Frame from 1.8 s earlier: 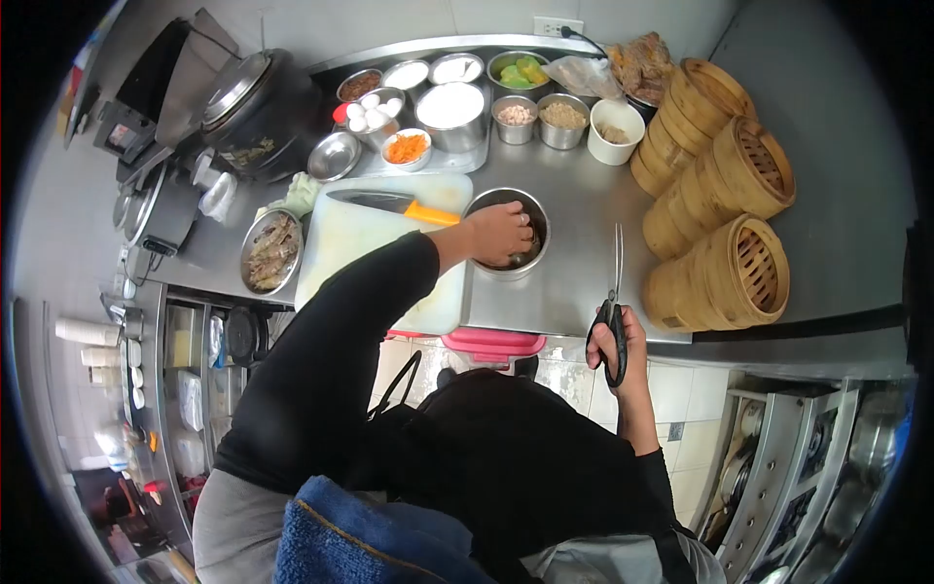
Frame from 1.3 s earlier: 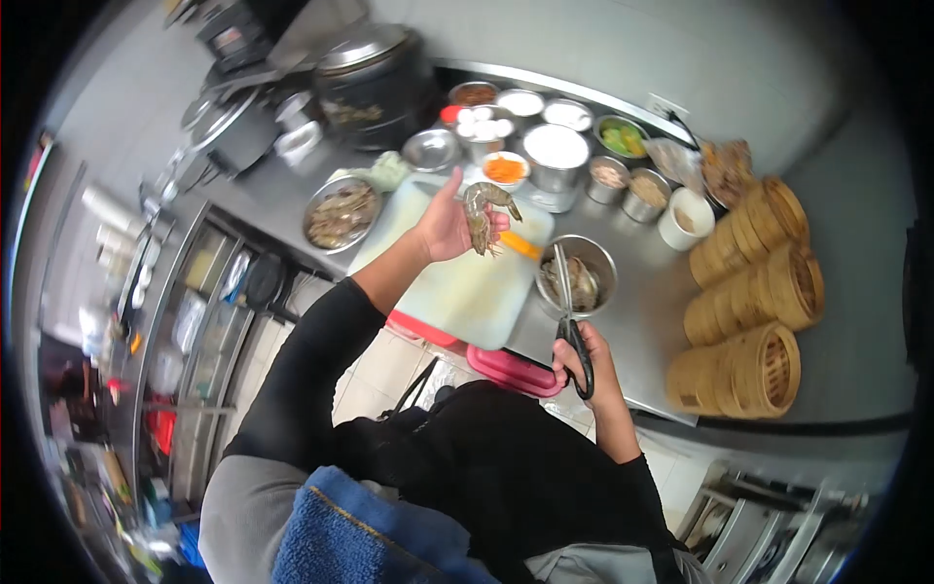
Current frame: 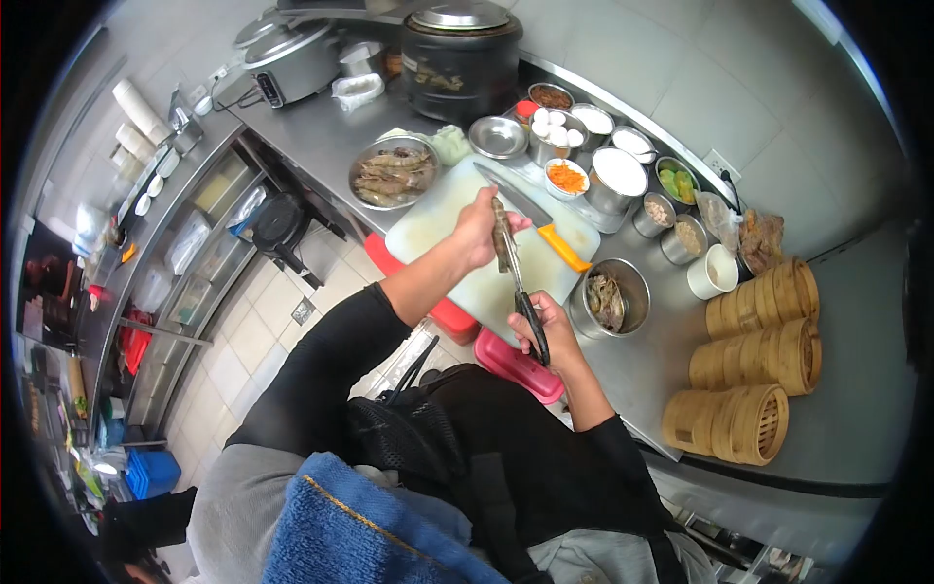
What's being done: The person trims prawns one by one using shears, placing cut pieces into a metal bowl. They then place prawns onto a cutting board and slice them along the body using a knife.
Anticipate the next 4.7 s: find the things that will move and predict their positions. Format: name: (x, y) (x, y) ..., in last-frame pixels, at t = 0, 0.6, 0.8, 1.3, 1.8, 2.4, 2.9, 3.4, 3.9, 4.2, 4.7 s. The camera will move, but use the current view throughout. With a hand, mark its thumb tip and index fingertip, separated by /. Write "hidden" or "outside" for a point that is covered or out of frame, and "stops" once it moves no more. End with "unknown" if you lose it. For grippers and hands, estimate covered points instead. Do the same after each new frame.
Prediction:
left hand: (492, 186)/(502, 208) (503, 200)/(513, 217) (505, 196)/(513, 214) (490, 189)/(509, 218) (490, 190)/(513, 229) (494, 201)/(520, 241) (510, 212)/(543, 230) (509, 222)/(537, 225) (500, 224)/(521, 222) stops
right hand: (507, 314)/(520, 314) (511, 316)/(528, 316) (513, 316)/(530, 316) (509, 308)/(523, 309) (507, 309)/(515, 310) (509, 310)/(521, 317) (515, 305)/(527, 312) (518, 307)/(515, 315) (521, 302)/(522, 316) stops

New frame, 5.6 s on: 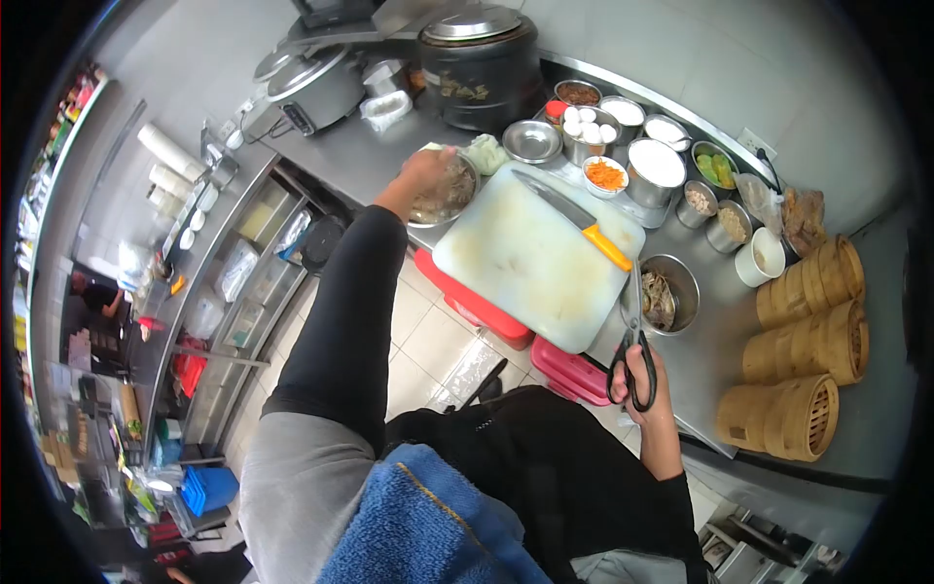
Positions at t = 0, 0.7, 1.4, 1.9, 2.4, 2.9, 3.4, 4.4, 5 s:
black-handled kitchen shears: (636, 330) (719, 395) (646, 327) (581, 286) (587, 289) (589, 288) (592, 286) (588, 293) (587, 293)
raw grey prawn: hidden hidden (598, 229) (549, 217) (570, 240) (570, 233) (574, 240) (573, 237) (570, 224)
left hand: (453, 150)/(443, 159) (656, 308)/(656, 302) (589, 177)/(606, 213) (539, 167)/(554, 193) (569, 181)/(576, 204) (563, 183)/(571, 200) (558, 182)/(574, 208) (559, 205)/(580, 235) (565, 215)/(592, 220)
right hand: (631, 343)/(621, 353) (703, 403)/(701, 407) (640, 350)/(640, 349) (581, 300)/(579, 311) (575, 309)/(585, 310) (572, 309)/(586, 308) (578, 308)/(592, 309) (577, 311)/(585, 318) (577, 312)/(584, 319)

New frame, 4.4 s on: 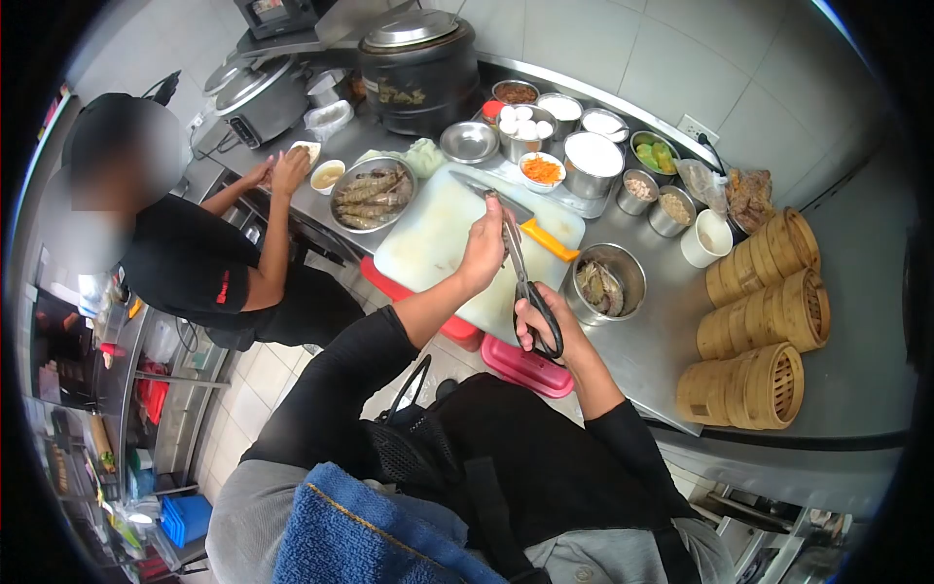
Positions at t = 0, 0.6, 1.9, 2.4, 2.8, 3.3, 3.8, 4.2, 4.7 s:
black-handled kitchen shears: (522, 282) (522, 282) (564, 304) (672, 364) (686, 370) (685, 361) (670, 362) (651, 335) (530, 288)
raw grey prawn: (505, 229) (501, 216) (401, 163) hidden hidden hidden hidden hidden hidden
raw grey prawn: hidden hidden hidden hidden hidden hidden hidden (604, 217) (490, 225)
left hand: (489, 198)/(513, 227) (494, 207)/(523, 211) (405, 159)/(402, 166) (451, 196)/(462, 182) (621, 293)/(618, 291) (615, 293)/(613, 288) (620, 301)/(622, 294) (607, 232)/(595, 215) (467, 166)/(493, 192)
right hand: (513, 301)/(522, 307) (512, 302)/(522, 308) (564, 322)/(553, 329) (668, 376)/(648, 374) (669, 381)/(665, 381) (673, 372)/(669, 369) (653, 376)/(653, 372) (635, 355)/(640, 358) (534, 306)/(531, 313)

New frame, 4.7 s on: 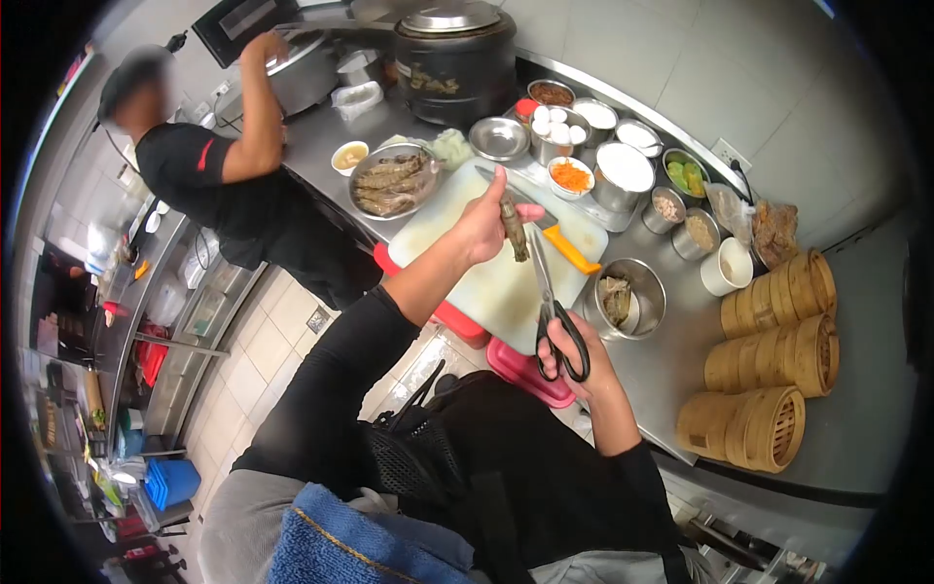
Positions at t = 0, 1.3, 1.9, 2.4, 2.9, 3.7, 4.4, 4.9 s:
black-handled kitchen shears: (549, 301) (552, 295) (549, 322) (610, 499) outside outside outside outside
raw grey prawn: (514, 229) (534, 243) (543, 258) (653, 453) outside outside outside outside
left hand: (497, 165)/(520, 195) (522, 178)/(541, 206) (548, 210)/(555, 215) (702, 431)/(676, 448) outside outside outside outside
right hand: (551, 320)/(546, 327) (541, 314)/(550, 320) (533, 342)/(546, 340) (585, 500)/(586, 498) outside outside outside outside

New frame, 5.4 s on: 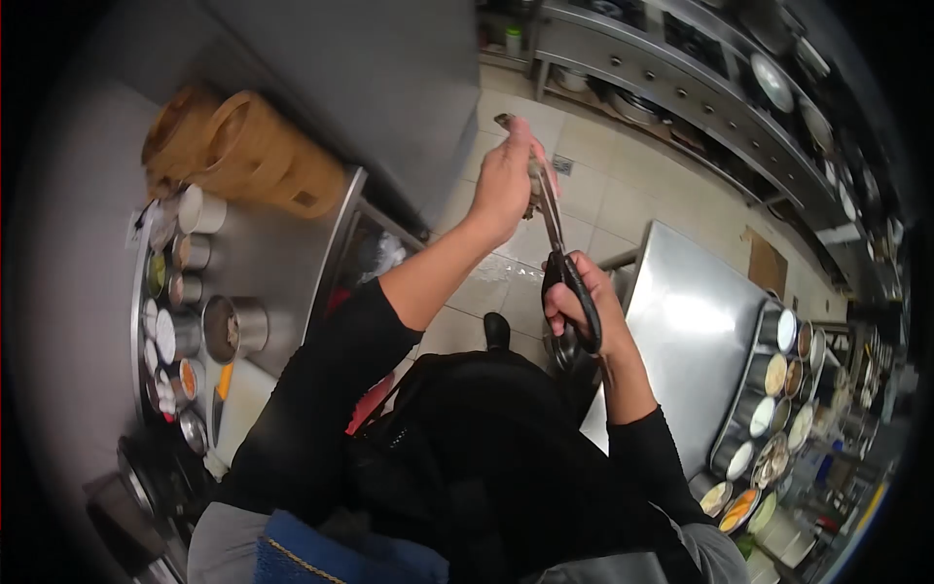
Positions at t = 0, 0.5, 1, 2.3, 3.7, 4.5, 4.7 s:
black-handled kitchen shears: (558, 254) (446, 250) (346, 314) (266, 424) (265, 271) (240, 312) (204, 376)
raw grey prawn: (531, 178) (388, 178) (278, 277) (214, 440) hidden hidden hidden
left hand: (515, 117)/(540, 157) (352, 160)/(402, 178) (246, 276)/(302, 264) (220, 455)/(230, 440) (248, 320)/(249, 320) (193, 336)/(196, 330) (171, 406)/(173, 394)
right hand: (539, 283)/(554, 278) (440, 286)/(460, 276) (357, 349)/(374, 334) (280, 439)/(292, 438) (272, 299)/(282, 283) (240, 325)/(241, 309) (215, 390)/(223, 382)

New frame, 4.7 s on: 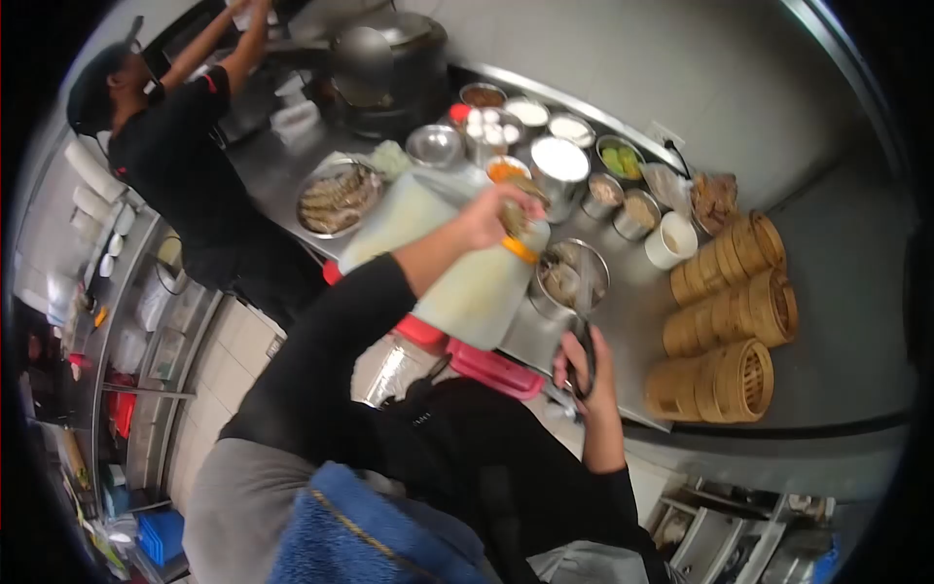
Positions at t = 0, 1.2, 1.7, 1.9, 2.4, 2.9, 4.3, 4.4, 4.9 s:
black-handled kitchen shears: (581, 318) (474, 267) (483, 271) (484, 268) (489, 279) (485, 282) (500, 311) (492, 322) (557, 355)
raw grey prawn: (514, 215) (457, 233) (458, 224) (463, 228) (468, 236) (467, 238) (372, 176) (352, 168) hidden
left hand: (522, 195)/(534, 200) (445, 179)/(464, 203) (435, 172)/(461, 196) (446, 175)/(471, 204) (450, 187)/(477, 214) (449, 199)/(481, 225) (373, 169)/(369, 179) (355, 151)/(350, 164) (442, 164)/(447, 158)
right hand: (565, 336)/(567, 341) (465, 287)/(479, 288) (471, 289)/(485, 293) (473, 287)/(488, 290) (476, 297)/(489, 304) (474, 298)/(486, 305) (492, 325)/(493, 332) (484, 338)/(490, 343) (536, 367)/(547, 373)

